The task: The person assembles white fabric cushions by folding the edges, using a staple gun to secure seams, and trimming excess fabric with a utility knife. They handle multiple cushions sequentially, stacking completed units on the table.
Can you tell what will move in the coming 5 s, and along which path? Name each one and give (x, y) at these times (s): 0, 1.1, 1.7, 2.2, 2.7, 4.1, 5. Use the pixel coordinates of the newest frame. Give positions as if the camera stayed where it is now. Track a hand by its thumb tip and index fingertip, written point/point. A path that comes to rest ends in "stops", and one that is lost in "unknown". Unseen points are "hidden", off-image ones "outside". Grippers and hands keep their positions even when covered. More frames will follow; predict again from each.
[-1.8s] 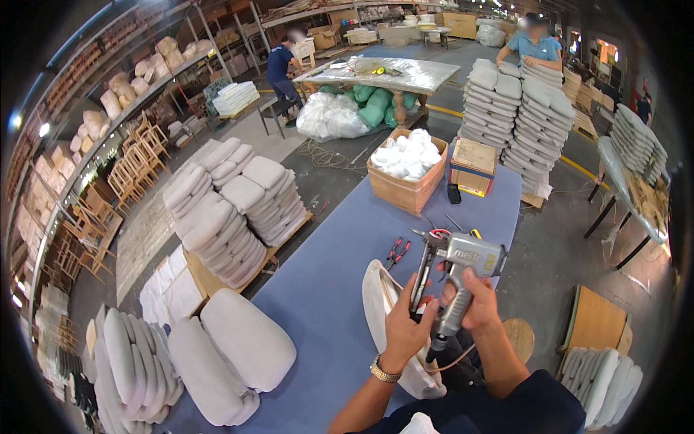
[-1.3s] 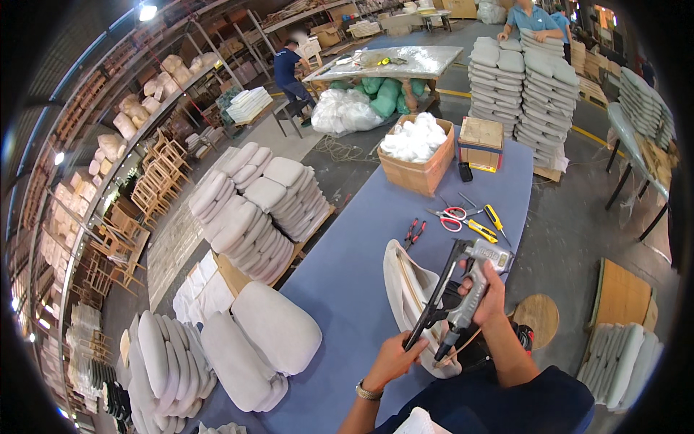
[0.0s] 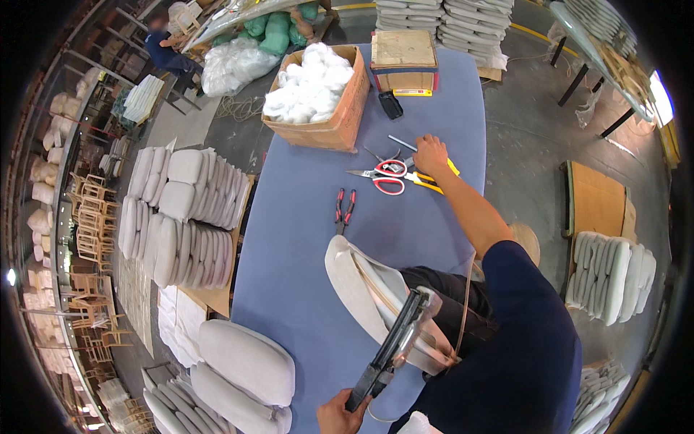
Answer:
silver pneumatic staple gun: (399, 339) (395, 374) (402, 382) (406, 386) (403, 366) (372, 346) (437, 278)
strip of staples: (403, 143) (437, 343) (436, 351) (435, 363) (397, 399) hidden hidden
left hand: (368, 398)/(358, 393) (383, 376)/(370, 356) (395, 380)/(379, 364) (399, 384)/(385, 367) (387, 386)/(375, 367) (370, 372)/(339, 347) (419, 312)/(374, 284)
right hand: (415, 155)/(418, 145) (480, 272)/(470, 263) (478, 284)/(467, 278) (478, 296)/(469, 289) (452, 314)/(438, 306) (380, 302)/(374, 311) (431, 275)/(428, 258)

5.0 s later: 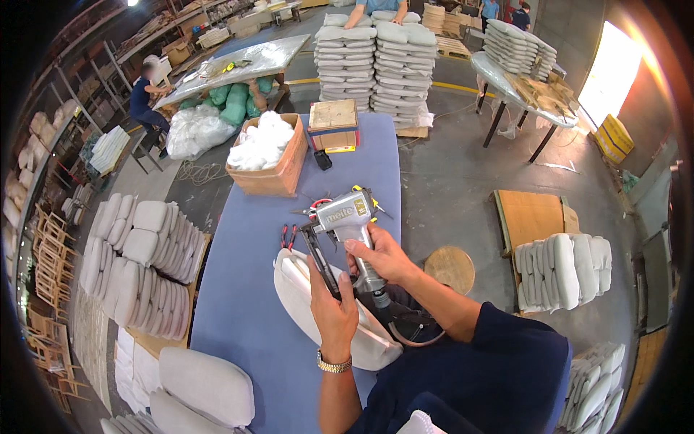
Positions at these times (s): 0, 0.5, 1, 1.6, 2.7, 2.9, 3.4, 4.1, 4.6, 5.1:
silver pneumatic staple gun: (345, 237) (343, 244) (347, 252) (347, 252) (347, 252) (341, 259) (341, 236) (299, 261) stops
white fabric-covered cushion: (323, 309) (325, 306) (315, 325) (330, 323) (310, 317) (305, 315) (301, 304) stops
left hand: (344, 279)/(306, 261) (341, 313)/(297, 299) (325, 333)/(287, 326) (279, 305)/(263, 296) (281, 285)/(274, 273) (283, 287)/(274, 273) (287, 281)/(274, 267) (293, 285)/(275, 266) stops
right hand: (344, 243)/(344, 239) (346, 256)/(336, 242) (279, 288)/(274, 267) (282, 284)/(288, 280) (314, 299)/(317, 293) (343, 270)/(339, 259) (338, 247)/(332, 234) (300, 273)/(282, 262) stops

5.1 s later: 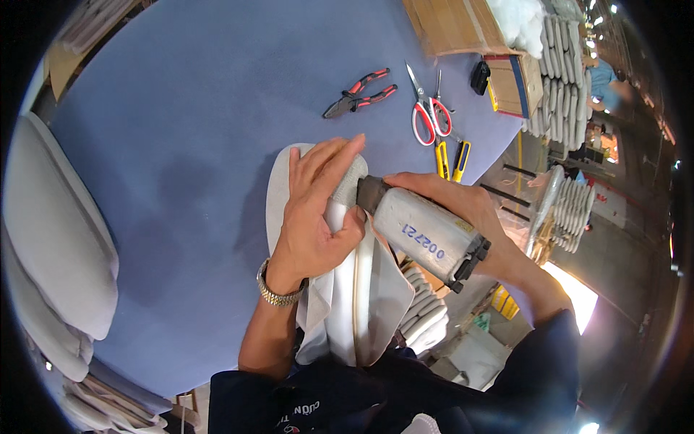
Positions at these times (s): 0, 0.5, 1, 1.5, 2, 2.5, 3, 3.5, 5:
white fabric-covered cushion: (342, 263) (343, 286) (341, 292) (345, 290) (337, 275) (330, 258) (327, 256) (322, 255) (253, 371)
left hand: (347, 217)/(360, 142) (329, 223)/(332, 140) (344, 247)/(325, 164) (352, 249)/(335, 164) (374, 245)/(371, 188) (406, 223)/(400, 183) (410, 224)/(408, 183) (407, 225)/(406, 186) (226, 286)/(243, 243)
right hand: (410, 246)/(393, 178) (409, 247)/(412, 187) (389, 290)/(375, 284) (366, 212)/(374, 195) (391, 188)/(397, 181) (418, 161)/(399, 185) (420, 168)/(403, 186) (414, 165)/(398, 181) (253, 315)/(254, 320)

